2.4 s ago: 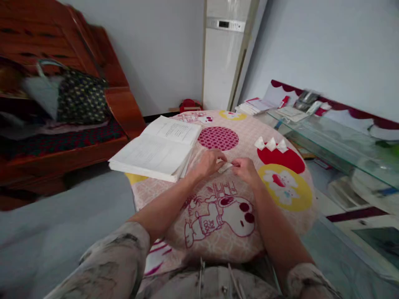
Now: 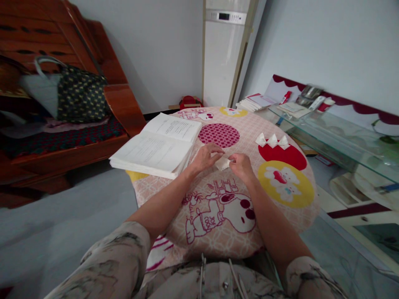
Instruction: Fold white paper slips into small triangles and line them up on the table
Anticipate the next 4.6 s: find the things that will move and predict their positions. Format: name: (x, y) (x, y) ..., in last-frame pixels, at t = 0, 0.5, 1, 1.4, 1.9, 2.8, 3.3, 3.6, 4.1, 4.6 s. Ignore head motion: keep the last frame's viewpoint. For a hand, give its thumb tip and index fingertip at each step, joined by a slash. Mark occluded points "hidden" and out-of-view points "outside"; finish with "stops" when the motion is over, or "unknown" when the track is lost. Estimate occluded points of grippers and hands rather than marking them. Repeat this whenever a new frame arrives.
folded white paper triangle: (223, 164) (222, 165) (225, 161) (225, 160) (222, 164) (222, 167) (223, 166) (223, 166) (237, 151) (248, 137)
left hand: (222, 154)/(225, 155) (216, 153)/(213, 162) (213, 157)/(219, 159) (216, 161)/(221, 156) (212, 163)/(220, 158) (213, 167)/(218, 165) (212, 156)/(214, 159) (212, 158)/(214, 159) (213, 159)/(213, 160) (213, 160)/(213, 162)
right hand: (232, 164)/(227, 162) (230, 164)/(226, 160) (234, 159)/(232, 156) (235, 159)/(232, 156) (230, 162)/(227, 160) (232, 166)/(228, 163) (238, 163)/(234, 162) (236, 169)/(228, 164) (245, 158)/(240, 156) (253, 142)/(249, 143)

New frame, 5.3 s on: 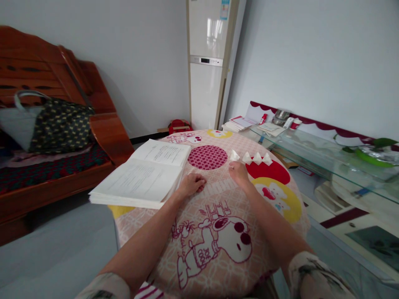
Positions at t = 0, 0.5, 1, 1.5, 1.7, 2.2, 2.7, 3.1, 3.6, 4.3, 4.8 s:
left hand: (204, 182)/(205, 185) (203, 182)/(206, 183) (203, 182)/(206, 183) (203, 184)/(206, 184) (204, 184)/(207, 184) (204, 184)/(207, 185) (204, 184)/(207, 185) (204, 184)/(207, 184) (204, 183)/(206, 185) (179, 172)/(180, 170) (175, 180)/(171, 174)
right hand: (231, 168)/(228, 167) (224, 191)/(222, 192) (231, 184)/(228, 186) (241, 164)/(238, 162) (238, 162)/(237, 157) (239, 160)/(236, 161) (240, 162)/(238, 161) (231, 173)/(229, 176) stops

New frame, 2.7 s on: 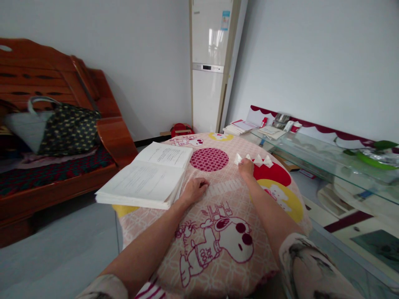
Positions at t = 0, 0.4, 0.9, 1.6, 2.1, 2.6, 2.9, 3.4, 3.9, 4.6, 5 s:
left hand: (206, 186)/(209, 187) (206, 186)/(208, 186) (206, 185)/(208, 186) (182, 174)/(182, 172) (177, 182)/(173, 176) (177, 183)/(175, 175) (175, 181)/(175, 176) (179, 179)/(175, 176) (178, 179)/(174, 176) (183, 176)/(177, 172) (178, 172)/(177, 172)
right hand: (241, 164)/(239, 163) (232, 175)/(230, 179) (232, 177)/(230, 180) (231, 178)/(229, 181) stops

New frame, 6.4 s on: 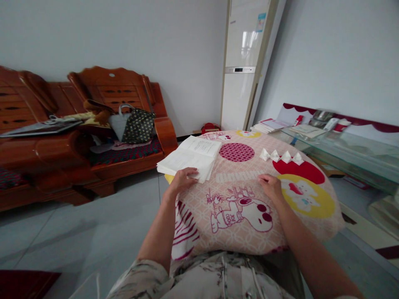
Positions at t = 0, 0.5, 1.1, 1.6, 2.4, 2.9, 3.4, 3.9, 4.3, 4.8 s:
left hand: (196, 181)/(198, 175) (166, 157)/(161, 159) (167, 164)/(164, 166) (175, 161)/(173, 156) (201, 171)/(200, 175) (203, 175)/(202, 174) (202, 177)/(202, 174) (203, 180)/(202, 174) (205, 176)/(203, 173) (205, 177)/(203, 173)

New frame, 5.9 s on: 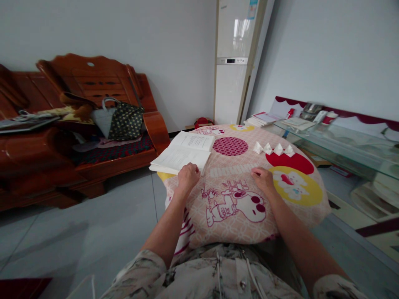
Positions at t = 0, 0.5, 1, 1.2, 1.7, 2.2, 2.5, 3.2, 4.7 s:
white paper slip: (196, 159) (197, 160) (198, 160) (199, 158) (216, 160) (221, 161) (224, 164) (231, 167) (231, 174)
left hand: (197, 171)/(197, 172) (190, 165)/(191, 166) (187, 158)/(189, 160) (188, 154)/(190, 157) (219, 172)/(221, 172) (221, 169)/(221, 172) (222, 172)/(222, 174) (223, 179)/(221, 177) (215, 171)/(213, 174)
right hand: (252, 173)/(250, 174) (252, 173)/(250, 174) (253, 173)/(250, 174) (252, 173)/(250, 175) (252, 174)/(250, 175) (253, 177)/(247, 167) (249, 177)/(244, 168) (252, 175)/(252, 176) (249, 173)/(249, 175)

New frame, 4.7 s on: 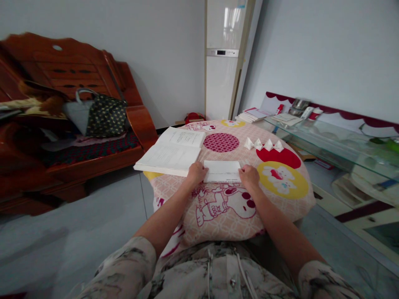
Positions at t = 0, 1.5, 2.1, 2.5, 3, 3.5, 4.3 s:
left hand: (206, 169)/(204, 172) (205, 167)/(201, 168) (204, 167)/(202, 168) (205, 167)/(202, 167) (205, 167)/(202, 167) (205, 166)/(202, 167) (207, 165)/(213, 163)

